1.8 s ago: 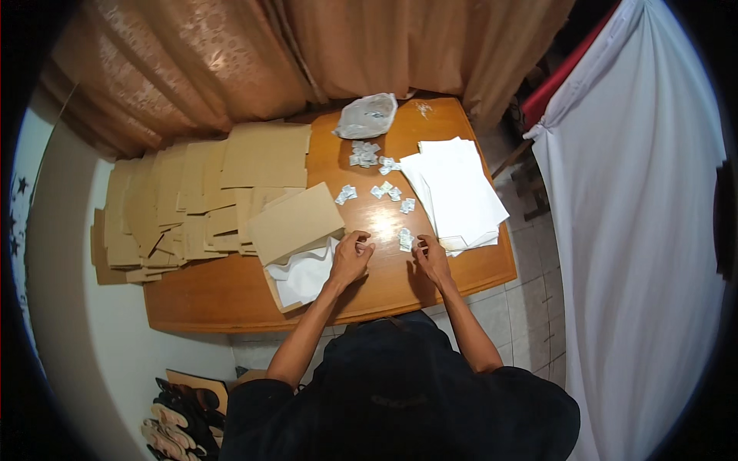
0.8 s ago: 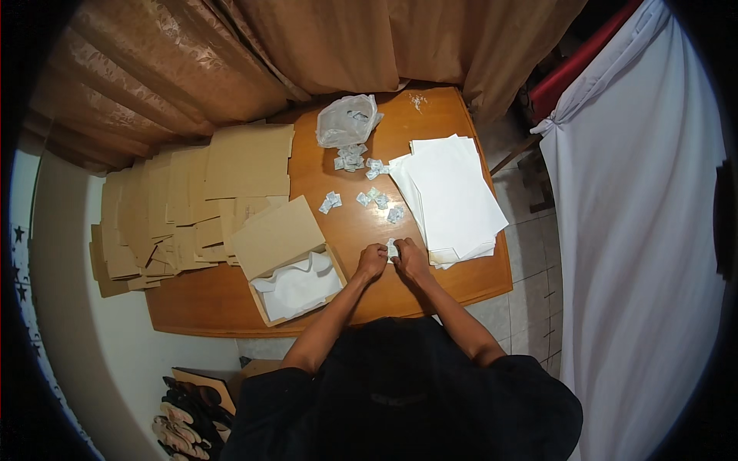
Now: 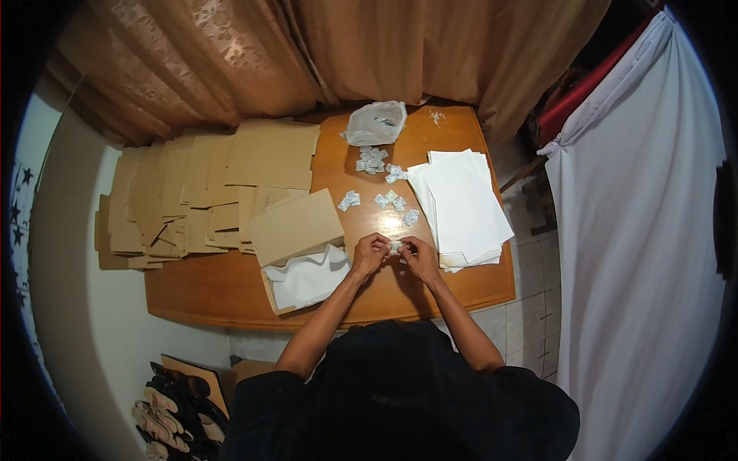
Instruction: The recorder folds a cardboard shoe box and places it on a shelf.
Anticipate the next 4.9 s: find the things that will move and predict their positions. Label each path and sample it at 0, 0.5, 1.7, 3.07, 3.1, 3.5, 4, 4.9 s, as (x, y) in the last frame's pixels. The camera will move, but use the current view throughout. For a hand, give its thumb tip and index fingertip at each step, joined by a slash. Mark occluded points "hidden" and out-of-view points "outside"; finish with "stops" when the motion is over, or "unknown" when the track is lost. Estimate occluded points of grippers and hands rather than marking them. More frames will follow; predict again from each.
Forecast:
brown cardboard shoe box with white paper lining: (301, 250) (301, 250) (309, 254) (308, 271) (309, 270) (311, 268) (311, 264) (307, 261)
small white silica gel packet: (394, 245) (337, 264) (319, 283) hidden hidden hidden hidden hidden
left hand: (390, 246)/(389, 244) (333, 267)/(332, 267) (265, 238)/(253, 229) (304, 297)/(298, 287) (304, 296)/(299, 287) (307, 297)/(305, 288) (313, 293)/(311, 279) (314, 283)/(311, 272)
right hand: (400, 248)/(402, 244) (344, 263)/(345, 264) (337, 215)/(341, 196) (345, 280)/(335, 273) (345, 280)/(335, 273) (338, 282)/(331, 275) (341, 282)/(331, 277) (335, 274)/(329, 270)

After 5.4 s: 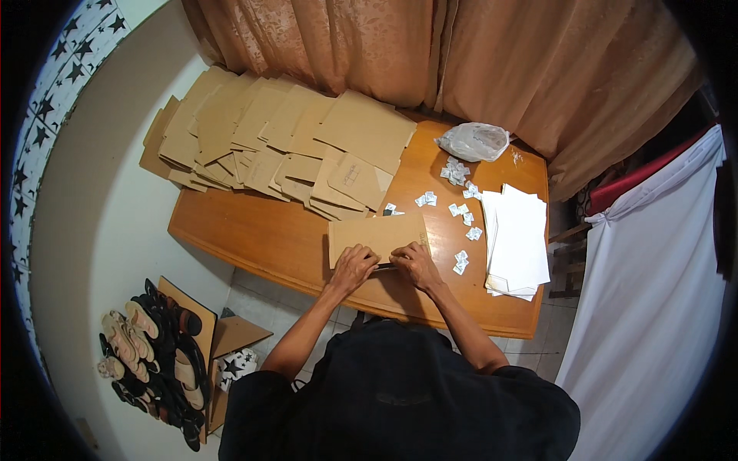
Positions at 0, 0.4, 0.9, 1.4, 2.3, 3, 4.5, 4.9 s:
brown cardboard shoe box with white paper lining: (377, 241) (378, 244) (379, 245) (372, 257) (391, 285) outside hidden hidden
left hand: (374, 268)/(379, 261) (375, 275)/(378, 266) (386, 276)/(385, 265) (415, 293)/(381, 287) (379, 308)/(353, 298) (295, 458)/outside unknown
right hand: (398, 266)/(392, 261) (400, 270)/(393, 266) (423, 228)/(421, 215) (416, 250)/(412, 228) (415, 288)/(403, 247) (304, 425)/(258, 417) unknown

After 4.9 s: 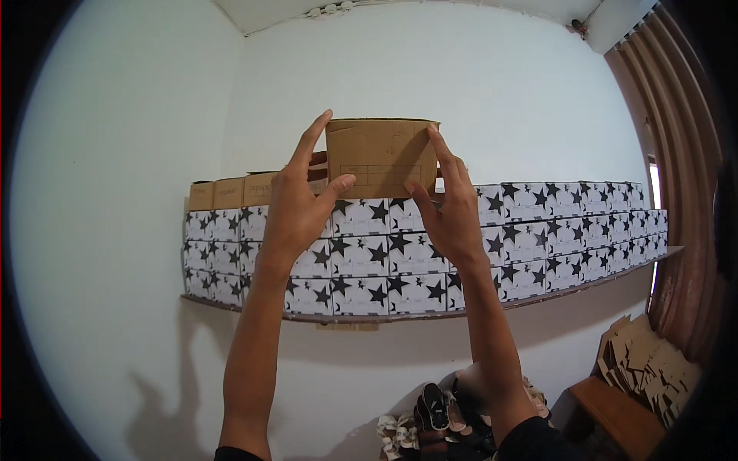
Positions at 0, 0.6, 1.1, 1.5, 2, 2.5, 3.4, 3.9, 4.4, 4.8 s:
brown cardboard shoe box with white paper lining: (382, 158) (360, 159) (359, 170) (361, 170) (360, 171) (361, 174) (363, 175) hidden hidden hidden
left hand: (353, 180)/(329, 114) (339, 174)/(323, 134) (343, 181)/(327, 150) (343, 187)/(338, 174) (354, 210)/(351, 190) (359, 214)/(349, 193) (389, 388)/(394, 370) (518, 445)/(525, 436) (624, 456)/(629, 449) unknown
right hand: (411, 183)/(434, 127) (378, 175)/(385, 139) (376, 182)/(382, 162) (378, 184)/(388, 167) (376, 203)/(384, 183) (374, 211)/(384, 189) (428, 374)/(449, 350) outside/(580, 445) unknown

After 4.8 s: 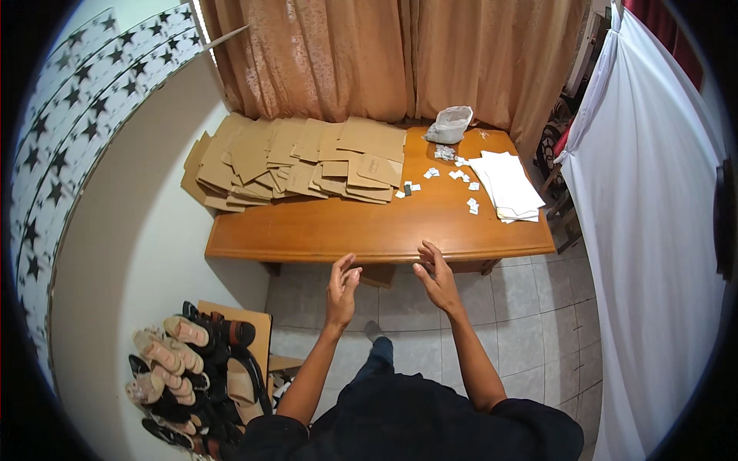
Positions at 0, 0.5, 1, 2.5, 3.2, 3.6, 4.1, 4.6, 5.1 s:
brown foldable cardboard shoe box, unlined: (372, 150) (372, 150) (372, 150) (385, 129) (404, 141) (450, 172) (481, 199) (459, 203) (449, 207)
left hand: (356, 273)/(352, 256) (351, 194)/(352, 189) (363, 179)/(361, 176) (376, 133)/(368, 130) (399, 142)/(385, 135) (412, 181)/(416, 169) (449, 217)/(450, 203) (433, 216)/(433, 201) (431, 220)/(422, 202)
right hand: (416, 267)/(425, 243) (403, 198)/(413, 186) (401, 176)/(408, 172) (398, 143)/(399, 138) (433, 159)/(432, 150) (484, 181)/(487, 174) (519, 208)/(520, 201) (490, 206)/(490, 199) (472, 212)/(473, 206)

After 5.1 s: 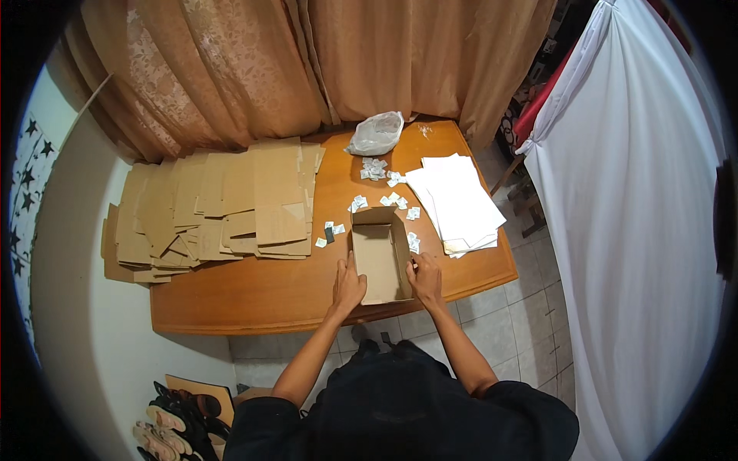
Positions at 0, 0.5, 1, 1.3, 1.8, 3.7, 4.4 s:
left hand: (360, 276)/(348, 252) (387, 295)/(353, 254) (397, 312)/(372, 264) (391, 303)/(367, 264) (383, 301)/(369, 265) (380, 286)/(378, 257) (383, 287)/(380, 257)
right hand: (409, 263)/(411, 253) (392, 265)/(402, 239) (384, 239)/(383, 213) (387, 247)/(383, 218) (382, 261)/(386, 228) (390, 242)/(378, 238) (394, 248)/(393, 231)

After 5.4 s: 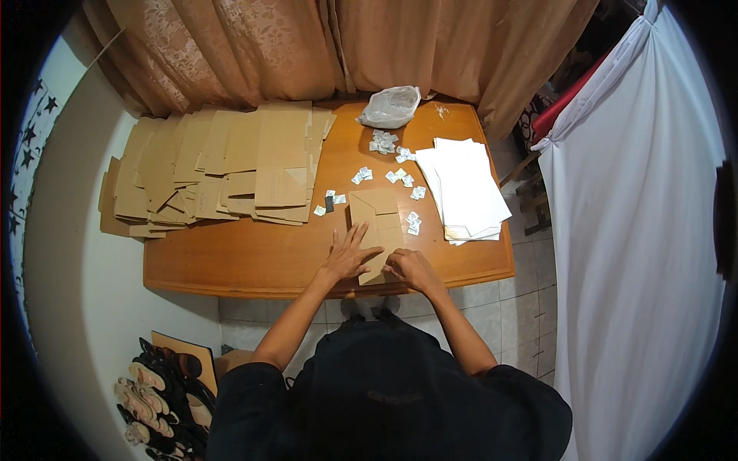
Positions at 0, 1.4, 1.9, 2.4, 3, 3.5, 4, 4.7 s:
brown foldable cardboard shoe box, unlined: (377, 236) (377, 234) (381, 237) (376, 222) (372, 203) (359, 226) (360, 222) (373, 218)
left hand: (368, 270)/(382, 249) (372, 272)/(382, 249) (387, 205)/(373, 181) (356, 185)/(334, 181) (331, 243)/(314, 219) (328, 271)/(313, 259) (329, 270)/(317, 253) (395, 237)/(385, 216)
right hand: (385, 272)/(390, 266) (387, 257)/(416, 241) (408, 264)/(394, 274) (418, 245)/(423, 245) (410, 247)/(432, 217) (398, 266)/(413, 240) (395, 262)/(412, 239) (454, 241)/(472, 225)

